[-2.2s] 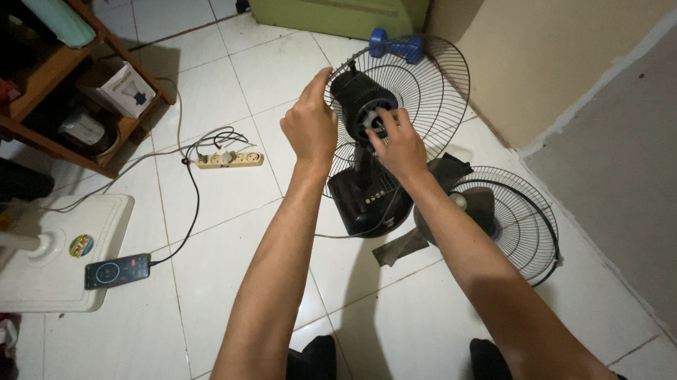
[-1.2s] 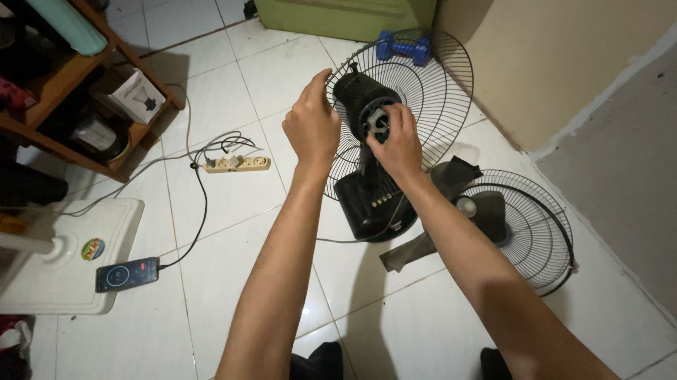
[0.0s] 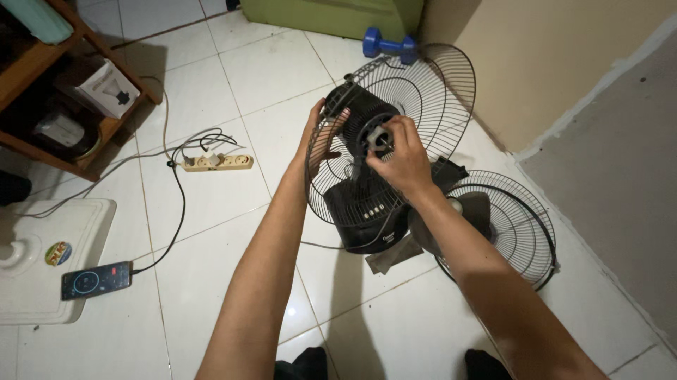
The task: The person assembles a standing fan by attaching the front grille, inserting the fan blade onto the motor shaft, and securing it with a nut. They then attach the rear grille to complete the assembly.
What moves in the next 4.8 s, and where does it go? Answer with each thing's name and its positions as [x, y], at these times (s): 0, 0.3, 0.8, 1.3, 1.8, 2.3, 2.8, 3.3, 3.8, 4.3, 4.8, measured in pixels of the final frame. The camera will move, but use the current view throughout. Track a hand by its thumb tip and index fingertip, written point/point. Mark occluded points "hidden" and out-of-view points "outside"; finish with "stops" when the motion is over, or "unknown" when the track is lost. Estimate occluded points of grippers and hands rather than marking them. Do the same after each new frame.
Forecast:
left hand: [346, 114]/[322, 100] [348, 111]/[323, 96] [347, 114]/[326, 91] [344, 116]/[327, 95] [287, 84]/[282, 87] [331, 166]/[323, 112] [352, 155]/[346, 102] [349, 157]/[340, 104] [350, 157]/[342, 105] [350, 155]/[341, 106] [326, 131]/[333, 100]
right hand: [371, 153]/[386, 127] [369, 153]/[385, 128] [369, 152]/[378, 125] [368, 150]/[376, 122] [368, 154]/[378, 123] [373, 161]/[382, 131] [384, 160]/[390, 127] [383, 160]/[395, 126] [384, 167]/[397, 127] [390, 162]/[402, 126] [389, 157]/[396, 129]

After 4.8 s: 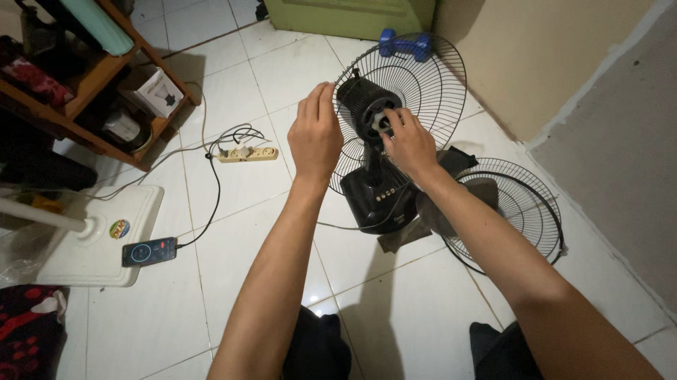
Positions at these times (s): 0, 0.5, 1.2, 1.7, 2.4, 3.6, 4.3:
left hand: [324, 110]/[328, 84] [323, 114]/[331, 86] [323, 114]/[330, 88] [324, 113]/[331, 87] [336, 98]/[329, 84] [329, 117]/[329, 87] [327, 116]/[329, 88]

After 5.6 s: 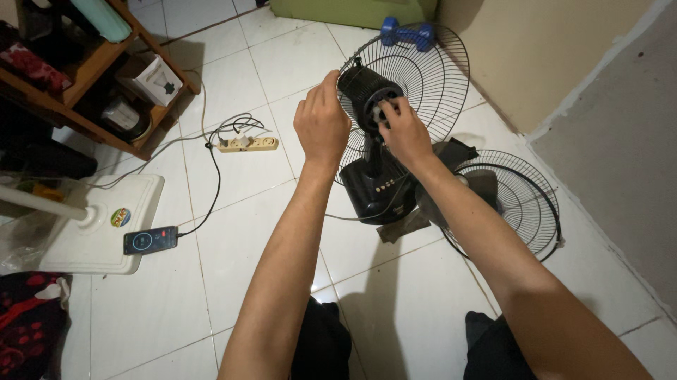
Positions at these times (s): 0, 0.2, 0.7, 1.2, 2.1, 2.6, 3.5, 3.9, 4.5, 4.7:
left hand: [328, 101]/[333, 73] [328, 102]/[331, 73] [327, 101]/[333, 73] [329, 101]/[334, 73] [329, 101]/[334, 72] [331, 100]/[333, 71] [425, 145]/[435, 122] [445, 190]/[460, 164] [451, 193]/[454, 174] [452, 189]/[452, 173]
right hand: [379, 126]/[383, 105] [377, 124]/[386, 105] [378, 120]/[392, 105] [378, 120]/[393, 102] [377, 117]/[393, 104] [379, 124]/[400, 98] [501, 147]/[514, 130] [509, 173]/[517, 158] [488, 191]/[491, 174] [484, 192]/[487, 175]

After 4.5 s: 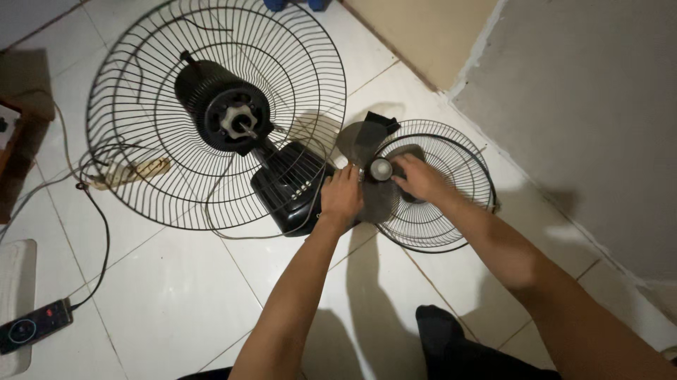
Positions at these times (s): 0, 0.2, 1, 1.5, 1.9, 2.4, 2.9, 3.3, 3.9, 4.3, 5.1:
dark translucent three-blade fan propeller: [379, 172] [378, 173] [382, 169] [382, 190] [365, 182] [370, 180] [379, 173] [386, 165] [416, 147] [414, 136] [288, 161]
round grey blade cap: [381, 169] [381, 169] [390, 164] [432, 138] [424, 177] [423, 190] [413, 189] stops
left hand: [357, 190]/[355, 168] [358, 184]/[354, 165] [362, 159]/[358, 155] [367, 170]/[362, 169] [350, 162]/[343, 151] [356, 161]/[348, 150] [364, 153]/[359, 142] [374, 143]/[367, 131] [360, 161]/[343, 135] [339, 157]/[335, 144] [175, 226]/[170, 203]
right hand: [393, 179]/[393, 159] [390, 180]/[389, 160] [394, 170]/[394, 153] [430, 146]/[439, 129] [429, 181]/[431, 167] [429, 195]/[429, 180] [431, 150]/[432, 131] [419, 123]/[420, 118] [473, 104]/[472, 103] [486, 85]/[487, 82] [268, 221]/[300, 143]

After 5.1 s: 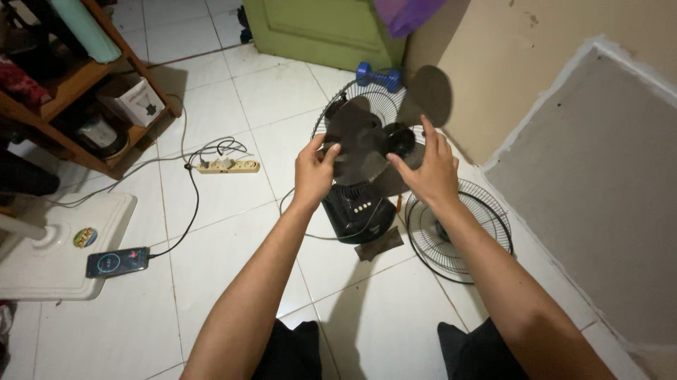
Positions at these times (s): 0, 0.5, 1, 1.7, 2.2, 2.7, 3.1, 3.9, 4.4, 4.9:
black fan body with wire rear grille: [354, 132] [354, 132] [356, 128] [353, 131] [351, 142] [354, 151] stops
dark translucent three-blade fan propeller: [397, 139] [410, 148] [390, 156] [405, 159] [415, 162] [417, 164] [415, 163] [411, 161] stops
left hand: [338, 147]/[336, 136] [322, 122]/[315, 118] [317, 120]/[317, 97] [318, 140]/[322, 108] [337, 156]/[333, 125] [363, 166]/[347, 144] [354, 145]/[342, 133] [371, 130]/[366, 107] [376, 134]/[365, 107] [373, 136]/[361, 110]
right hand: [389, 160]/[425, 116] [401, 163]/[423, 139] [375, 174]/[394, 145] [395, 177]/[408, 143] [406, 180]/[420, 149] [413, 182]/[420, 148] [418, 176]/[416, 146] [415, 175]/[414, 147] [418, 176]/[415, 145] [412, 176]/[417, 142]

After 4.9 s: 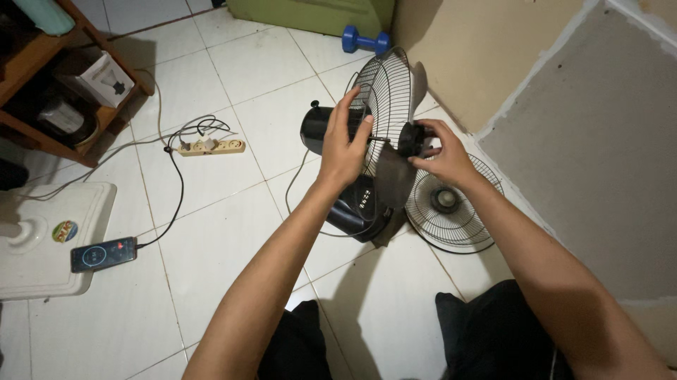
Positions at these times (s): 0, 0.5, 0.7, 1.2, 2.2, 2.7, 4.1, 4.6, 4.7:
dark translucent three-blade fan propeller: [413, 139] [444, 125] [446, 126] [454, 126] [410, 144] [407, 145] [400, 145] stops
left hand: [370, 118]/[356, 88] [369, 118]/[355, 88] [367, 118]/[354, 89] [359, 114]/[355, 90] [357, 114]/[357, 90] [358, 114]/[357, 90] [362, 122]/[349, 92] stops
right hand: [411, 160]/[417, 122] [434, 150]/[448, 106] [439, 151]/[452, 107] [446, 150]/[464, 119] [402, 167]/[416, 129] [400, 167]/[413, 127] [399, 166]/[401, 127] stops

